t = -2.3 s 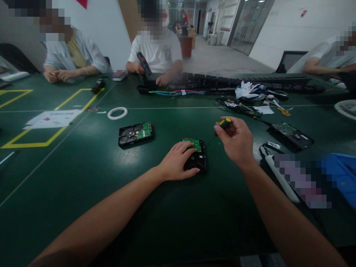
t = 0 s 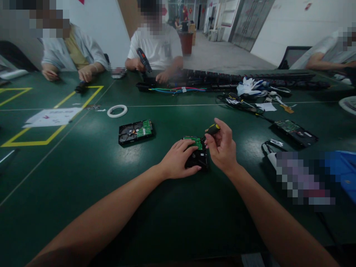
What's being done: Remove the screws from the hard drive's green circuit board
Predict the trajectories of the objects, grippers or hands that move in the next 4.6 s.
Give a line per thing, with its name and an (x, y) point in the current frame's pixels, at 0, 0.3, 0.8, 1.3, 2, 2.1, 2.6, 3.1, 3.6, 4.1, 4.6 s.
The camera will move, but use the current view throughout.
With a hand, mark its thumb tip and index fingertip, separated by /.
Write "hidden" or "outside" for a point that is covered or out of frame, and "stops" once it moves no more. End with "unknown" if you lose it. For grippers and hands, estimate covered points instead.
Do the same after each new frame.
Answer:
black and yellow screwdriver: (210, 132) (210, 131) (210, 131) (211, 130) (214, 132) (214, 132) (215, 129) (214, 131) (215, 131) (217, 130) (214, 131)
right hand: (206, 137)/(212, 119) (207, 137)/(213, 119) (205, 136)/(214, 120) (205, 131)/(211, 117) (207, 135)/(213, 121) (208, 134)/(214, 120) (208, 132)/(216, 116) (209, 134)/(216, 119) (212, 134)/(216, 119) stops

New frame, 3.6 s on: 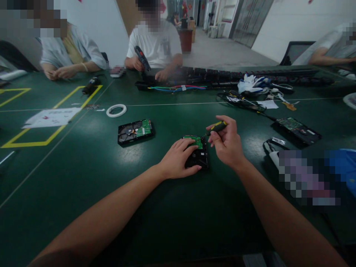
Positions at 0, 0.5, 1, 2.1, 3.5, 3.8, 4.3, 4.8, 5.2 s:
black and yellow screwdriver: (215, 129) (217, 128) (214, 129) (210, 127) (202, 126) (202, 124) (204, 127) stops
right hand: (212, 133)/(216, 117) (214, 132)/(218, 116) (212, 133)/(215, 117) (209, 129)/(210, 113) (206, 127)/(198, 122) (198, 125)/(195, 120) (205, 118)/(198, 116) (198, 121)/(207, 121) (201, 122)/(207, 122)

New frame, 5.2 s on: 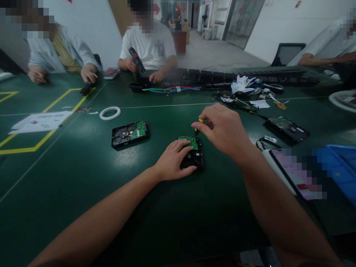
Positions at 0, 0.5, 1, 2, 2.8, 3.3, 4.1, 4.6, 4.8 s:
right hand: (195, 123)/(201, 123) (199, 122)/(195, 121) (199, 120)/(195, 120) (205, 121)/(197, 117) (199, 117)/(204, 119) (199, 117)/(203, 122) (200, 119)/(204, 122) (203, 121)/(197, 120) (204, 121)/(198, 120)

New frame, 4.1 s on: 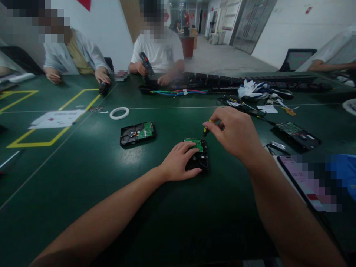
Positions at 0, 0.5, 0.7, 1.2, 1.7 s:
right hand: (207, 123)/(211, 125) (210, 124)/(204, 123) (211, 125)/(205, 123) (206, 123)/(210, 124) (211, 125)/(203, 123)

